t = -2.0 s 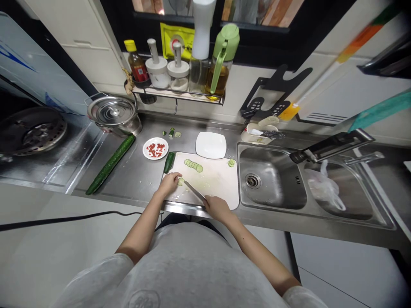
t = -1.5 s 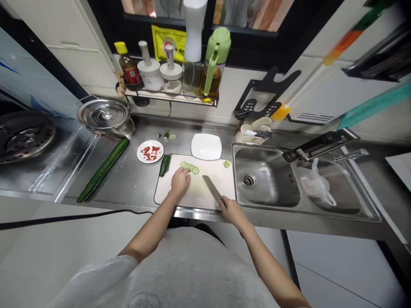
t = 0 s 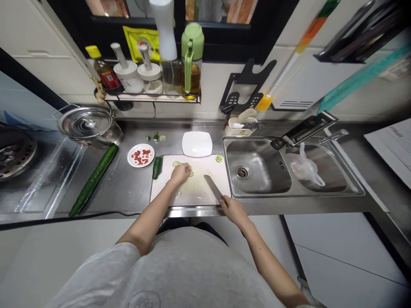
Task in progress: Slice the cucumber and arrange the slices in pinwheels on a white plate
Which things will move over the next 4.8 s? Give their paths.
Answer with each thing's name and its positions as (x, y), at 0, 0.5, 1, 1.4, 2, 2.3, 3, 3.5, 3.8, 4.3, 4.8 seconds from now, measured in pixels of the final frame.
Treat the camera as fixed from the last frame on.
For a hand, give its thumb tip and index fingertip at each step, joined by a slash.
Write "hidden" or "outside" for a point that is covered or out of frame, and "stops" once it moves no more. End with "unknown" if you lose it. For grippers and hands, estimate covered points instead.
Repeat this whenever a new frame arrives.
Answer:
kitchen knife: (216, 192) (205, 192) (197, 194) (196, 194) (197, 195) (201, 199) (209, 195) (209, 194) (211, 190) (215, 192) (205, 193)
cucumber slice: (191, 174) (185, 182) (184, 182) (185, 182) (185, 183) (185, 183) (170, 184) (167, 184) (167, 184) (167, 184) hidden
cucumber slice: (187, 168) (187, 168) (187, 168) (187, 168) (187, 168) (187, 168) (187, 168) (187, 168) (187, 168) (189, 170) (183, 180)
left hand: (188, 172)/(190, 170) (179, 184)/(180, 182) (179, 180)/(184, 178) (180, 180)/(184, 178) (179, 179)/(184, 178) (184, 182)/(184, 179) (169, 185)/(169, 183) (168, 181)/(168, 181) (185, 169)/(185, 165) (187, 167)/(189, 168) (180, 181)/(181, 179)
right hand: (221, 200)/(222, 203) (211, 201)/(212, 203) (203, 201)/(203, 201) (204, 202)/(202, 202) (205, 205)/(203, 204) (210, 210)/(209, 210) (215, 204)/(215, 206) (215, 203)/(216, 205) (217, 199)/(218, 197) (221, 201)/(221, 199) (212, 203)/(212, 203)

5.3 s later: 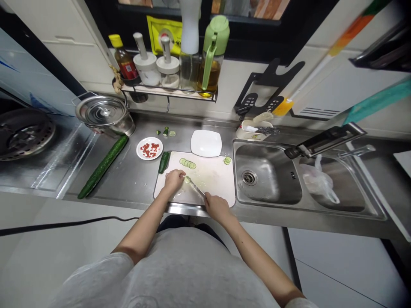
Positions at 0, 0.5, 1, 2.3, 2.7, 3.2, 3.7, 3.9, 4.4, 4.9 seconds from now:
kitchen knife: (200, 192) (198, 191) (197, 190) (209, 196) (211, 195) (212, 194) (217, 191) (220, 192) (217, 191) (205, 193)
cucumber slice: (187, 180) (187, 180) (187, 179) (189, 181) (176, 181) (174, 180) hidden hidden hidden hidden
cucumber slice: (193, 165) (193, 165) (193, 165) (193, 165) (193, 165) (193, 165) (194, 166) (194, 166) (195, 167) (188, 180)
left hand: (181, 176)/(185, 175) (182, 177)/(186, 175) (182, 177)/(187, 176) (184, 179)/(187, 178) (173, 181)/(174, 179) (171, 178)/(172, 179) (191, 165)/(193, 162) (191, 165)/(194, 164) (192, 168)/(194, 167) (183, 176)/(186, 175)
right hand: (206, 199)/(206, 198) (205, 198)/(204, 198) (208, 200)/(203, 197) (216, 206)/(215, 208) (217, 205)/(217, 206) (217, 203)/(217, 203) (222, 202)/(222, 199) (225, 203)/(224, 201) (222, 202)/(222, 202) (213, 202)/(212, 203)

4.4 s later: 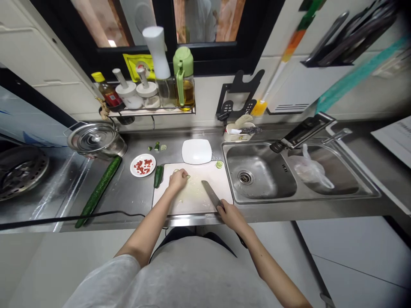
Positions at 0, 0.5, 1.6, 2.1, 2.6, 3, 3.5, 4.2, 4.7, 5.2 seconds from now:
kitchen knife: (213, 196) (201, 200) (196, 198) (197, 198) (201, 201) (205, 206) (206, 202) (208, 197) stops
cucumber slice: (188, 176) (184, 190) (184, 189) (184, 189) (184, 189) (185, 191) (171, 193) hidden hidden hidden
left hand: (186, 177)/(187, 176) (178, 187)/(181, 186) (178, 189)/(182, 187) (178, 189)/(182, 187) (180, 189)/(182, 187) (181, 190)/(183, 189) (168, 193)/(168, 192) (176, 180)/(177, 175) (182, 174)/(185, 172) (182, 176)/(184, 176)
right hand: (219, 206)/(219, 207) (209, 208)/(210, 208) (205, 204)/(204, 204) (208, 206)/(204, 204) (213, 211)/(210, 209) (214, 214)/(214, 215) (214, 211)/(215, 212) (215, 206)/(215, 202) stops

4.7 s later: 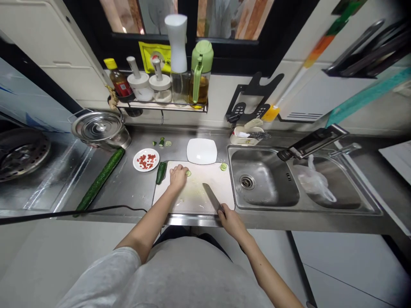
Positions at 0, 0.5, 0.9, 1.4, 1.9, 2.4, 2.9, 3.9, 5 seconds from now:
kitchen knife: (214, 199) (212, 199) (212, 200) (198, 203) (194, 202) (193, 201) (196, 204) (205, 210) (210, 203)
cucumber slice: (189, 173) (189, 175) (189, 185) (182, 190) (182, 190) (182, 190) (182, 190) (172, 191) hidden
left hand: (186, 173)/(188, 171) (186, 175)/(187, 175) (187, 186)/(188, 183) (176, 188)/(180, 185) (177, 189)/(181, 187) (177, 189)/(182, 187) (177, 189)/(181, 187) (172, 193)/(171, 191) (183, 173)/(186, 170)
right hand: (220, 211)/(219, 208) (218, 210)/(217, 207) (219, 210)/(219, 209) (206, 211)/(205, 210) (202, 209)/(201, 208) (203, 210)/(200, 208) (206, 215)/(203, 213) (212, 222)/(211, 220) (218, 215)/(217, 214)

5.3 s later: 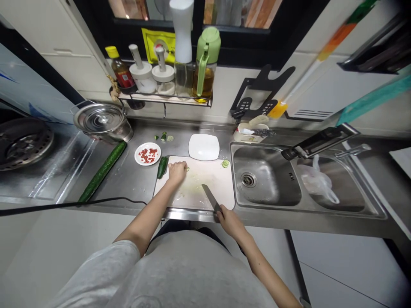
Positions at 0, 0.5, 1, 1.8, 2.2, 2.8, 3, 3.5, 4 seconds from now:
kitchen knife: (213, 200) (209, 200) (198, 197) (198, 198) (198, 198) (199, 198) (201, 201) (206, 208) (206, 207)
cucumber slice: (187, 169) (187, 186) (187, 186) (187, 186) (187, 186) (187, 186) (187, 186) (189, 187) (174, 186)
left hand: (185, 168)/(187, 168) (184, 184)/(186, 184) (181, 184)/(185, 182) (181, 184)/(186, 182) (181, 184)/(186, 182) (181, 184)/(186, 183) (181, 184)/(185, 182) (184, 186)/(188, 185) (173, 186)/(174, 186)
right hand: (219, 211)/(219, 210) (215, 211)/(215, 210) (206, 207)/(205, 206) (206, 206)/(205, 205) (207, 207)/(204, 205) (208, 209)/(205, 206) (210, 213)/(207, 209) (214, 219)/(213, 218) (214, 218)/(211, 218)

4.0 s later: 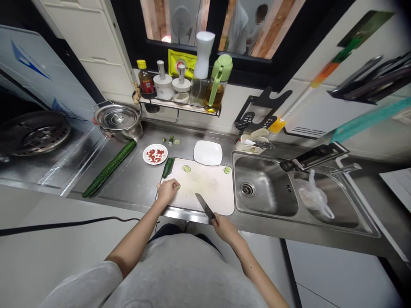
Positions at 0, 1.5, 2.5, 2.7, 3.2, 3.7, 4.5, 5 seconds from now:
kitchen knife: (207, 209) (211, 202) (200, 201) (200, 200) (198, 200) (200, 202) (211, 203) (209, 199)
cucumber slice: (187, 169) (188, 171) (188, 188) (189, 188) (189, 188) (190, 188) (186, 186) (177, 185)
left hand: (177, 186)/(178, 186) (186, 172)/(189, 170) (185, 187)/(188, 185) (185, 187)/(188, 185) (185, 187)/(188, 185) (186, 187)/(189, 185) (185, 187)/(188, 186) (173, 182)/(176, 180)
right hand: (214, 219)/(212, 219) (217, 213)/(217, 212) (205, 208)/(205, 209) (205, 208)/(205, 208) (206, 210)/(203, 208) (209, 214)/(205, 212) (217, 212)/(214, 211) (215, 209)/(213, 209)

